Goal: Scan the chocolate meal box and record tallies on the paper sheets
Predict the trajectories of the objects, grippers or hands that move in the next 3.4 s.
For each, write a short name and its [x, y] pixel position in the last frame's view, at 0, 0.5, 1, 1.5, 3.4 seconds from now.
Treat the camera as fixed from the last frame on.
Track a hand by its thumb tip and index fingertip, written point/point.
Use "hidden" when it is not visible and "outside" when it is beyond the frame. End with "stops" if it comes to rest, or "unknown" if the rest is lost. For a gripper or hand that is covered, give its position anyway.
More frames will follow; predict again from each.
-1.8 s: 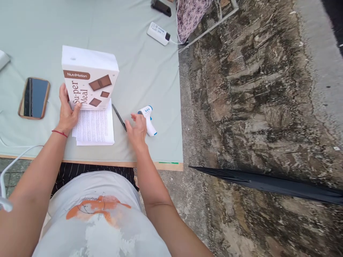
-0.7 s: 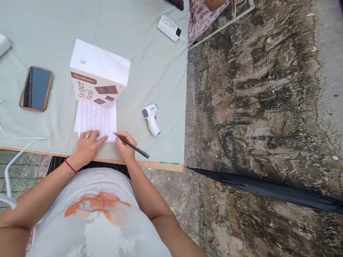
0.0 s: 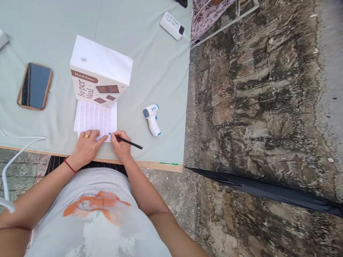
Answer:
black pen: [126, 141] [126, 141] [127, 141] [127, 140] [126, 130]
right hand: [112, 134]/[112, 137] [112, 135]/[113, 137] [113, 135]/[113, 137] [113, 134]/[114, 137] [132, 125]/[128, 119]

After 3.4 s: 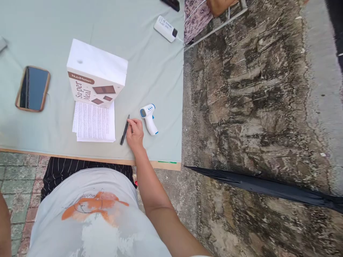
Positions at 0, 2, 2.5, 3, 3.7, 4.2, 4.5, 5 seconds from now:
white and blue handheld scanner: [149, 118] [149, 118] [149, 118] [149, 118] [147, 111] [106, 100] [103, 102] [103, 107]

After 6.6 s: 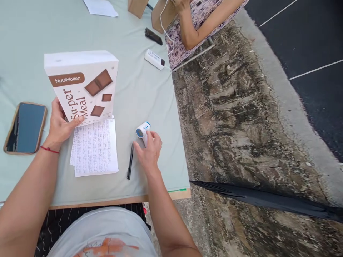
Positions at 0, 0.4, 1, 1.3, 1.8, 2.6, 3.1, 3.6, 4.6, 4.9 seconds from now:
white chocolate meal box: [83, 87] [82, 85] [90, 92] [95, 96] stops
black pen: [130, 161] [130, 161] [131, 163] [130, 156] [138, 160] [133, 159] stops
paper tally sheets: [95, 148] [95, 142] [99, 141] stops
right hand: [131, 144]/[139, 133] [99, 164]/[100, 152] [131, 158]/[131, 151] [130, 155]/[128, 146] [123, 153]/[123, 152] [116, 154]/[116, 156] [117, 155]/[116, 156] [118, 154]/[118, 156] stops

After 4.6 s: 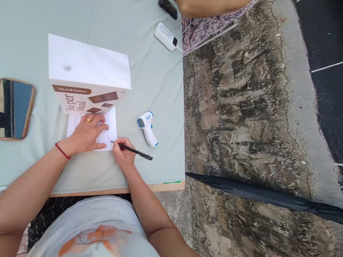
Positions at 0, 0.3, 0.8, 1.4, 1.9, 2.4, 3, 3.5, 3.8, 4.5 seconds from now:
white chocolate meal box: [89, 74] [89, 74] [89, 74] [93, 80] [100, 84] [99, 83] [98, 83] [94, 82] [95, 80] [84, 70]
white and blue handheld scanner: [147, 128] [147, 128] [147, 128] [144, 125] [108, 130] [106, 127] [103, 129] [137, 134] [135, 129] [142, 133]
black pen: [132, 151] [133, 151] [125, 146] [121, 144] stops
left hand: [104, 144]/[105, 129] [104, 144]/[105, 129] [95, 120]/[91, 123] [86, 107]/[68, 76] [88, 103]/[77, 83] [89, 101]/[80, 85] [90, 103]/[80, 86] [87, 102]/[77, 84] [85, 104]/[72, 81] [82, 104]/[50, 67]
right hand: [115, 144]/[115, 145] [116, 143]/[116, 145] [130, 137]/[123, 130] [140, 131]/[144, 127] [103, 140]/[104, 139] [100, 136]/[102, 131] [97, 138]/[100, 134] [119, 145]/[124, 139] [126, 137]/[133, 130] [123, 139]/[126, 136]

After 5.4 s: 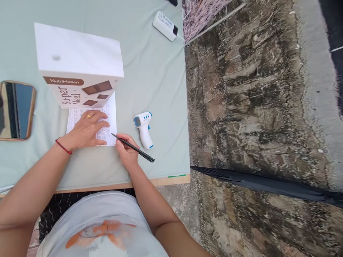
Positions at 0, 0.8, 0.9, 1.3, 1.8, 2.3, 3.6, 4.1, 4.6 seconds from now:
black pen: [133, 148] [128, 149] [128, 148] [130, 147] [130, 147] [131, 147] [132, 147] [122, 143] [122, 143]
left hand: [104, 140]/[107, 127] [104, 141]/[106, 128] [104, 141]/[106, 127] [104, 141]/[107, 128] [104, 140]/[107, 127] [104, 140]/[107, 127] [104, 140]/[107, 127] [93, 118]/[83, 120] [82, 104]/[66, 76]
right hand: [118, 140]/[114, 136] [112, 141]/[110, 141] [113, 141]/[110, 141] [114, 140]/[111, 141] [114, 140]/[112, 141] [116, 140]/[113, 141] [116, 140]/[114, 141] [129, 136]/[120, 129] [138, 133]/[148, 126]

